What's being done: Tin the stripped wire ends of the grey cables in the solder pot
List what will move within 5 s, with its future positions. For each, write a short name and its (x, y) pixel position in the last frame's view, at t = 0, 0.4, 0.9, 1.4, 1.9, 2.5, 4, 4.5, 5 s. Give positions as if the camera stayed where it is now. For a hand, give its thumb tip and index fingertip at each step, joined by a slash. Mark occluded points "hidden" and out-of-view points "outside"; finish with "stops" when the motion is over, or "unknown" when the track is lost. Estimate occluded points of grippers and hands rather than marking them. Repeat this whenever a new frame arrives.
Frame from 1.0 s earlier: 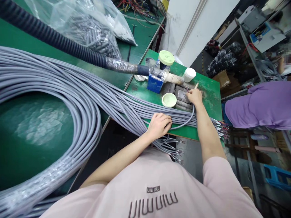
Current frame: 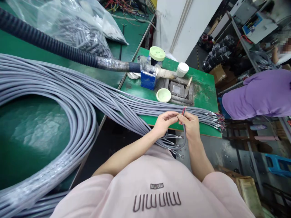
grey cable with stripped wire ends: (185, 137) (184, 140) (184, 140) (181, 141) (182, 141) (178, 138) (181, 105) (177, 105) hidden
left hand: (178, 120)/(179, 114) (174, 115)/(174, 118) (182, 124)/(187, 124) (185, 134)/(187, 134) (182, 130)/(183, 129) (173, 119)/(176, 119) (175, 128)/(176, 127) stops
right hand: (179, 115)/(180, 121) (175, 121)/(175, 126) (183, 126)/(181, 135) (198, 114)/(194, 116) (184, 122)/(180, 123) (184, 128)/(182, 122) unknown

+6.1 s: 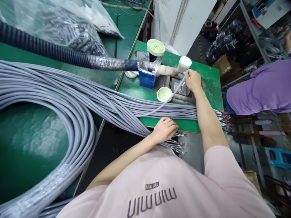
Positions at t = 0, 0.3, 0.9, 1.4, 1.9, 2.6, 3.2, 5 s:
grey cable with stripped wire ends: (175, 93) (179, 100) (202, 134) (182, 144) (185, 148) (186, 152) (186, 151) (185, 147)
left hand: (177, 130)/(179, 128) (178, 132)/(180, 131) (181, 140)/(187, 140) (176, 122)/(180, 131) (178, 123)/(183, 130) (178, 123)/(181, 132) (178, 124)/(180, 134) (177, 122)/(176, 125)

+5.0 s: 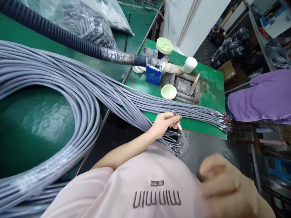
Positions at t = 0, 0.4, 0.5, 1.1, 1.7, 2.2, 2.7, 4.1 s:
grey cable with stripped wire ends: (186, 142) (183, 134) (183, 135) (184, 141) (191, 124) (188, 122) (188, 121) (190, 112)
left hand: (180, 117)/(179, 121) (181, 117)/(178, 118) (180, 117)/(176, 117) (178, 116)/(176, 115) (176, 119)/(177, 119) stops

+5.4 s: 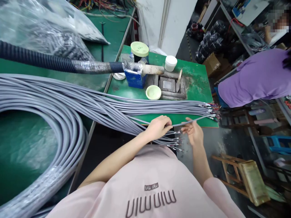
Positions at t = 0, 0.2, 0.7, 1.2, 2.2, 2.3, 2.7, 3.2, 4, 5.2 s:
grey cable with stripped wire ends: (184, 124) (193, 132) (173, 141) (173, 143) (174, 144) (173, 144) (173, 144) (173, 143) (173, 146) (176, 141)
left hand: (172, 127)/(170, 127) (172, 133)/(171, 132) (169, 120)/(166, 123) (165, 114)/(164, 114) (160, 113)/(162, 112) (160, 112)/(162, 111) (160, 114)/(161, 112) (160, 115)/(159, 115) (158, 118)/(159, 121) (167, 119)/(165, 119)
right hand: (194, 121)/(186, 121) (203, 119)/(196, 118) (170, 134)/(166, 135) (170, 130)/(166, 131) (169, 126)/(166, 132) (169, 127)/(166, 132) (168, 126)/(165, 132) (167, 127)/(164, 133) (164, 131)/(161, 138) (164, 128)/(165, 114)

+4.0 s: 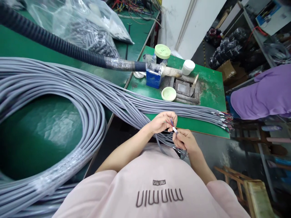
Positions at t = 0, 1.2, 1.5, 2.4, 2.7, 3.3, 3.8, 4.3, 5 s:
grey cable with stripped wire ends: (186, 150) (188, 145) (186, 146) (190, 128) (190, 126) (195, 122) (195, 120) (195, 120) (190, 125)
left hand: (174, 120)/(173, 123) (181, 122)/(178, 121) (184, 122)/(181, 123) (171, 113)/(172, 110) stops
right hand: (177, 133)/(173, 140) (177, 131)/(179, 117) (183, 124)/(182, 121) (171, 92)/(173, 94) (169, 92)/(170, 92) (186, 85)/(187, 88) (186, 87)/(187, 89) (185, 85)/(187, 88) (168, 92)/(170, 92)

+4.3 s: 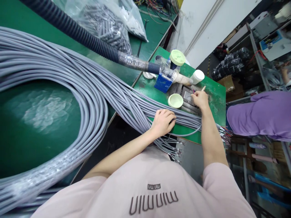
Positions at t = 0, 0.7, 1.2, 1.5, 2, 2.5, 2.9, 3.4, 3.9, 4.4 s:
grey cable with stripped wire ends: (196, 131) (191, 136) (196, 132) (195, 130) (197, 131) (194, 149) (192, 152) (191, 151) (189, 152) (185, 149)
left hand: (176, 120)/(176, 118) (176, 120)/(176, 119) (175, 120)/(176, 119) (176, 120)/(176, 119) (176, 120)/(176, 119) (182, 120)/(182, 116) (178, 119)/(176, 121) (185, 125)/(187, 121) (187, 127)/(186, 126) (179, 120)/(182, 120)
right hand: (192, 95)/(192, 98) (175, 99)/(176, 99) (193, 95)/(194, 97) (192, 96)/(192, 98) (193, 96)/(194, 99) (187, 116)/(189, 123) (180, 130)/(176, 128) (187, 125)/(182, 129) (183, 120)/(181, 121) (189, 130)/(187, 125)

